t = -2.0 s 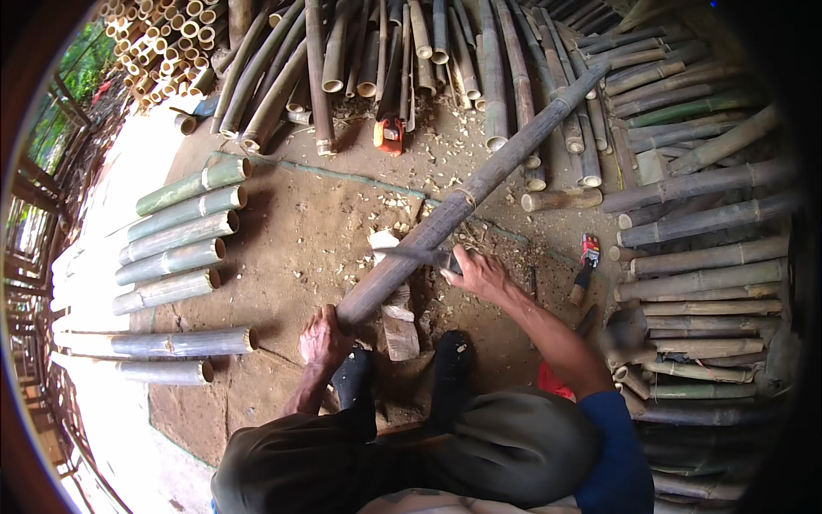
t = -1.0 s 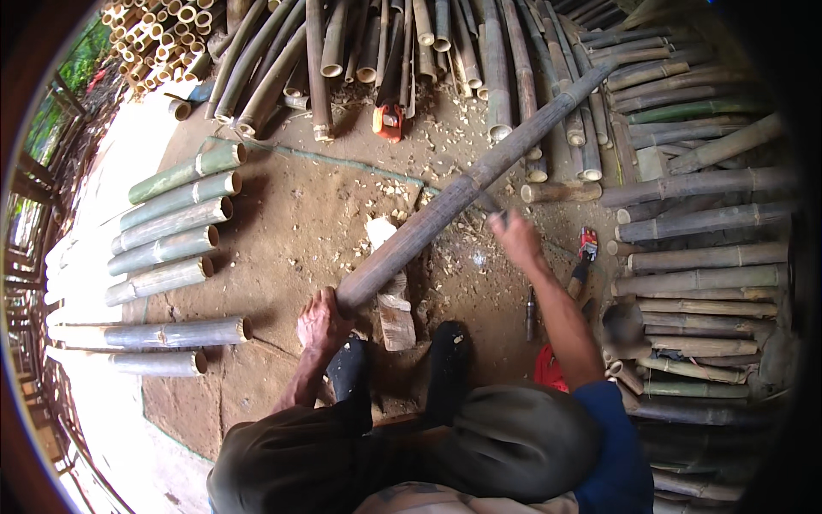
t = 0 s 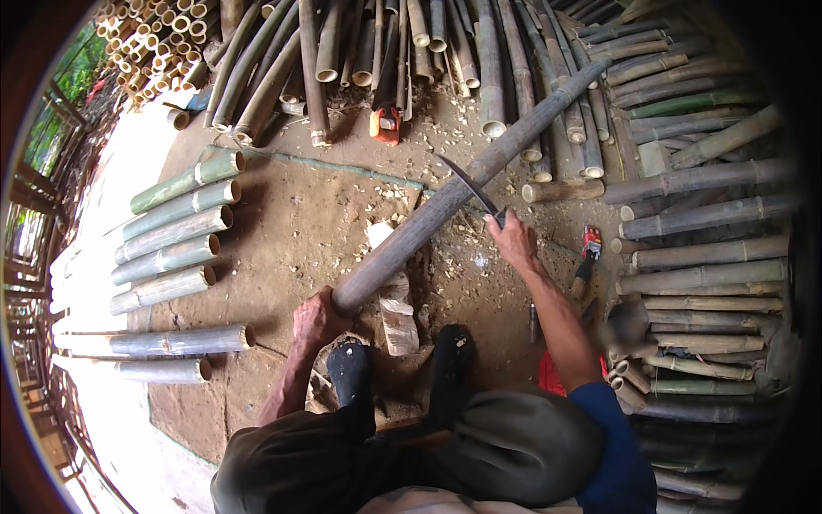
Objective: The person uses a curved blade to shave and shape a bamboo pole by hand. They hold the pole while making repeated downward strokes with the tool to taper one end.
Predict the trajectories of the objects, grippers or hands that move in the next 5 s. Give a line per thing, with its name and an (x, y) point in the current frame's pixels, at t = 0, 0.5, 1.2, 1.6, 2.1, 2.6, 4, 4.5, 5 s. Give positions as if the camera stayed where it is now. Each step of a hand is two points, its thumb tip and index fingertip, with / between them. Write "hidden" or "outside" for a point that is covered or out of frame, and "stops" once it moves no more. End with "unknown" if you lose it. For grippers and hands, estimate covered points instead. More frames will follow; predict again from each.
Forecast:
long dark bamboo pole: (452, 194) (441, 196) (405, 229) (399, 235) stops
curved machete with dark handle: (474, 189) (473, 213) (428, 226) (416, 226) (452, 202) (384, 247) (406, 221) (460, 201) (361, 282)
left hand: (345, 322)/(325, 305) (338, 322)/(320, 308) (284, 354)/(275, 338) stops
right hand: (476, 218)/(488, 224) (486, 216)/(495, 222) (440, 259)/(438, 263) (432, 248)/(429, 254) (452, 228)/(443, 232) (415, 262)/(413, 270) (426, 245)/(419, 253) (449, 224)/(440, 233) (397, 283)/(403, 291)

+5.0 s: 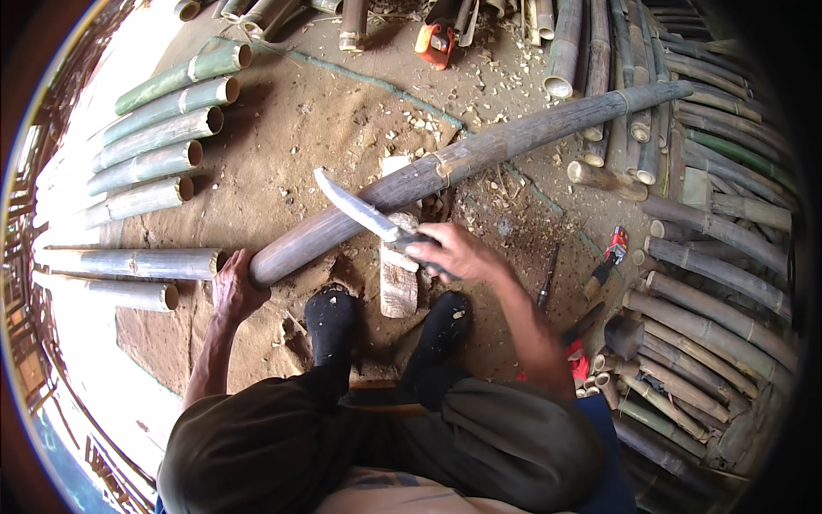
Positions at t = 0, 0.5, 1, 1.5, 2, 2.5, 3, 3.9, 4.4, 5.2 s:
long dark bamboo pole: (432, 173) (476, 161) (478, 158) (473, 157) (477, 158) (479, 157) (482, 160) (470, 160) (472, 160) (531, 159)
curved machete with dark handle: (375, 221) (512, 178) (475, 172) (457, 174) (498, 175) (513, 159) (520, 157) (456, 170) (531, 188) (515, 204)
left hand: (261, 278)/(257, 257) (314, 286)/(303, 256) (326, 267)/(309, 249) (324, 273)/(310, 253) (328, 278)/(317, 246) (324, 287)/(318, 251) (331, 275)/(313, 244) (328, 287)/(319, 249) (323, 286)/(319, 248) (332, 340)/(317, 302)
right hand: (418, 236)/(422, 243) (500, 212)/(501, 215) (511, 190)/(518, 198) (489, 195)/(502, 201) (496, 195)/(507, 196) (500, 195)/(510, 201) (511, 184)/(522, 190) (496, 189)/(506, 192) (532, 191)/(525, 205) (468, 188)/(466, 172)

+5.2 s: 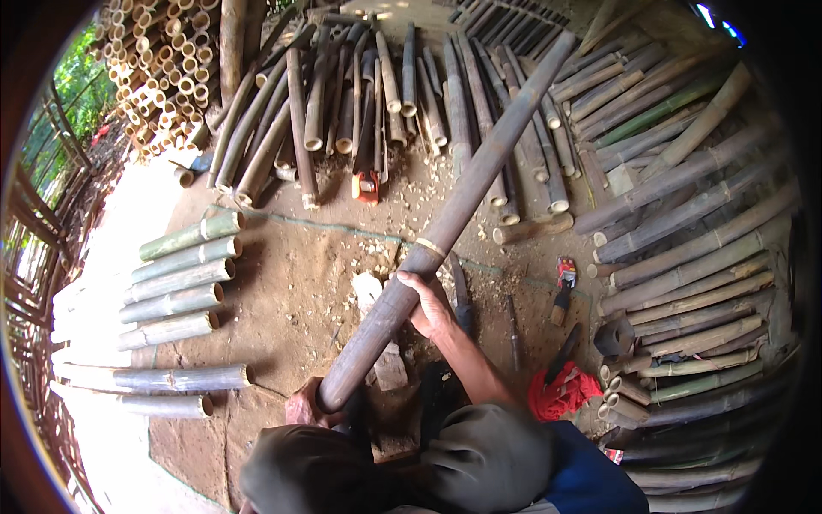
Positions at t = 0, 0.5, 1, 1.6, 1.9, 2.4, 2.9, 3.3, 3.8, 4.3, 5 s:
long dark bamboo pole: (438, 239) (510, 89) (434, 137) (303, 209) (251, 281) (224, 353) (258, 351) (265, 348) (260, 352) stops
curved machete with dark handle: (460, 285) (460, 285) (460, 285) (460, 285) (460, 285) (460, 285) (460, 285) (474, 296) (415, 299) (396, 308) (395, 311)
left hand: (345, 414)/(327, 388) (353, 289)/(315, 216) (464, 162)/(408, 57) (247, 174)/(244, 166) (228, 262)/(235, 264) (215, 340)/(225, 351) (315, 355)/(308, 315) (303, 359)/(302, 340) stops
right hand: (402, 274)/(403, 267) (455, 152)/(472, 122) (392, 244)/(407, 189) (416, 312)/(424, 273) (464, 315)/(468, 280) (412, 341)/(406, 309) (409, 304)/(419, 282) (462, 321)/(482, 310) (433, 327)/(428, 321) (424, 327)/(429, 317) (419, 325)/(423, 313)

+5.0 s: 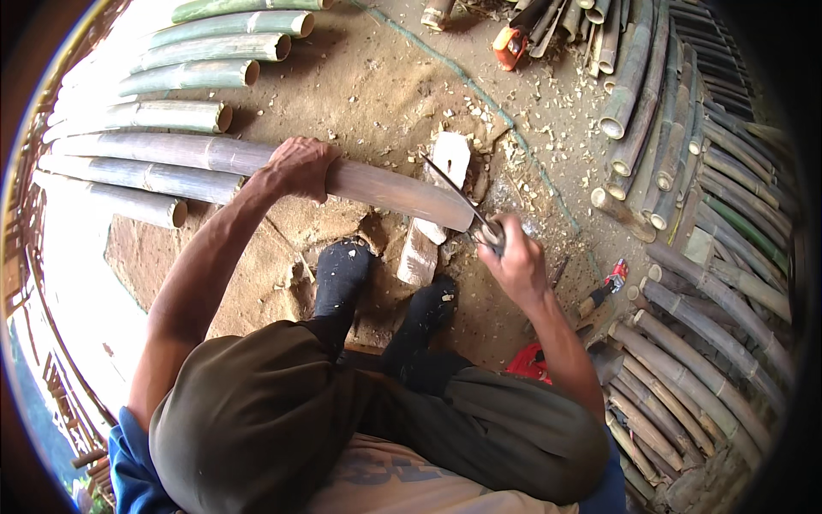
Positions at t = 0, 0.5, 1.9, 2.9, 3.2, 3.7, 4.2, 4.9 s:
curved machete with dark handle: (462, 197) (449, 190) (442, 181) (433, 157) (449, 180) (433, 162) (440, 154) (477, 192)
left hand: (315, 195)/(328, 171) (304, 184)/(316, 163) (317, 169)/(320, 156) (310, 202)/(331, 158) (316, 187)/(330, 164) (322, 176)/(330, 159) (320, 177)/(330, 154) (328, 168)/(333, 146)
right hand: (483, 234)/(496, 225) (476, 233)/(490, 222) (476, 220)/(490, 211) (465, 219)/(485, 206) (483, 225)/(494, 213) (473, 219)/(488, 208) (472, 216)/(490, 203) (502, 227)/(510, 219)

